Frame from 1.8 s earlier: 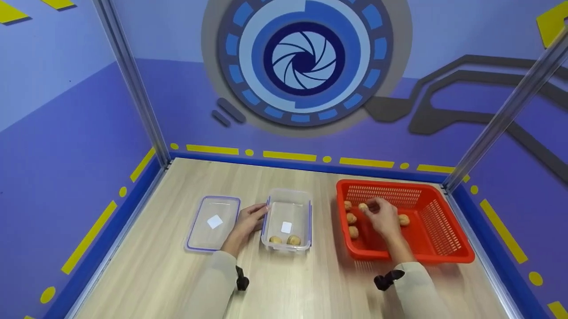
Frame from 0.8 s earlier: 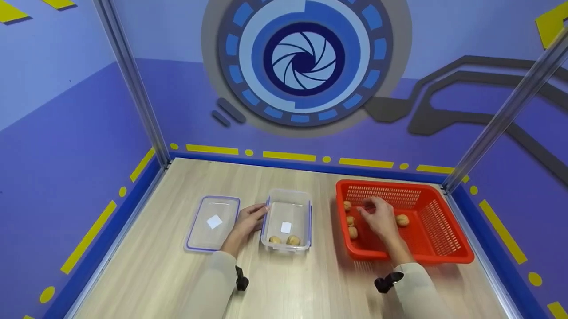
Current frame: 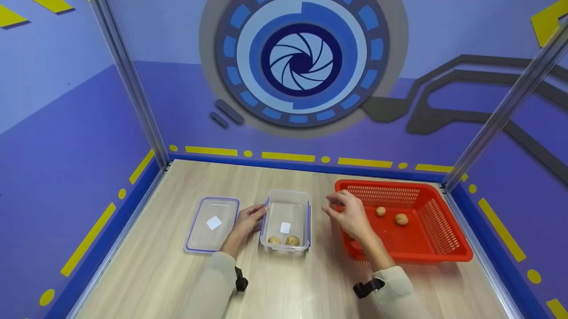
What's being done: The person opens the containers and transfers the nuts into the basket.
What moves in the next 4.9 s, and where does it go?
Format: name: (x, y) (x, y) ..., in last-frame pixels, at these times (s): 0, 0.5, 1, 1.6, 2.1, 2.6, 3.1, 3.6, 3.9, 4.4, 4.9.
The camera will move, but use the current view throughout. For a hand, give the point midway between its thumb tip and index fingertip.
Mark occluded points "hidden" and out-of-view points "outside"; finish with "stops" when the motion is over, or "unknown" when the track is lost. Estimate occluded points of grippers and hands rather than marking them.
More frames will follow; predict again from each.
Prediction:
walnut: (274, 240) (274, 240) (274, 240) (274, 240) (274, 240) (274, 240) (273, 239) (273, 239) (274, 239) (275, 236) (282, 227)
right hand: (327, 207) (297, 219) (283, 228) (276, 238) (276, 239) (277, 240) (278, 242) (277, 242) (278, 241) (278, 238) (286, 230)

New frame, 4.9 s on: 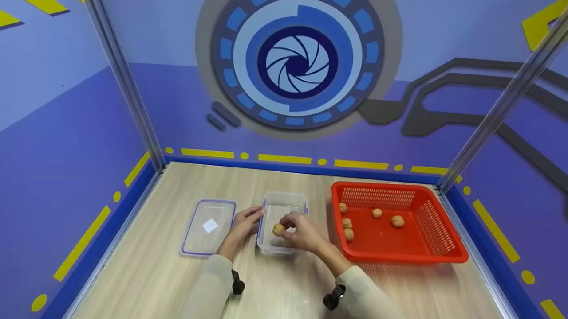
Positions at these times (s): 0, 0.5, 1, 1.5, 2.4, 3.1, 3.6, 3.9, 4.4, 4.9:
walnut: (279, 229) (303, 218) (327, 212) (350, 205) (361, 206) (361, 213) (359, 219) stops
right hand: (282, 232) (305, 222) (329, 216) (354, 209) (365, 208) (365, 215) (365, 215) (362, 213) (350, 209) (325, 214)

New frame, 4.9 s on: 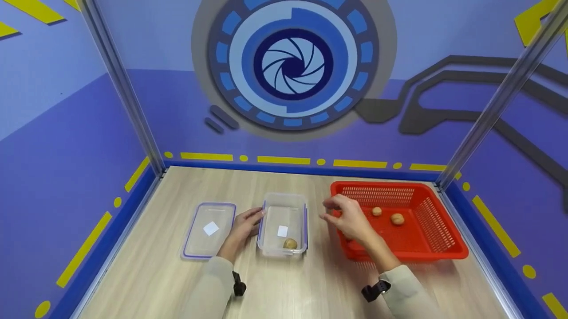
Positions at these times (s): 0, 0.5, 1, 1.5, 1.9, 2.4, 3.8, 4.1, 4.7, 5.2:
right hand: (324, 214) (307, 224) (297, 232) (293, 239) (292, 242) (290, 243) stops

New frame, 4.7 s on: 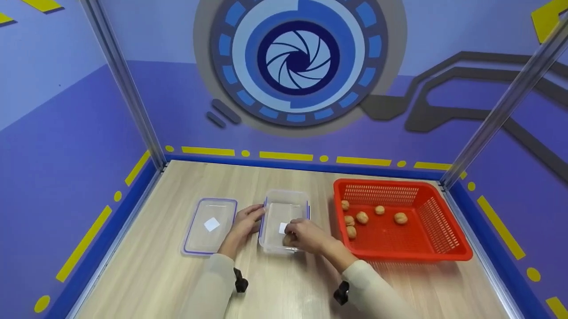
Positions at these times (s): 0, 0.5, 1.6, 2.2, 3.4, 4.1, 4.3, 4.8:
walnut: (288, 240) (289, 240) (292, 230) (325, 221) (370, 208) (376, 211) stops
right hand: (291, 241) (289, 241) (294, 235) (326, 225) (374, 210) (379, 214) stops

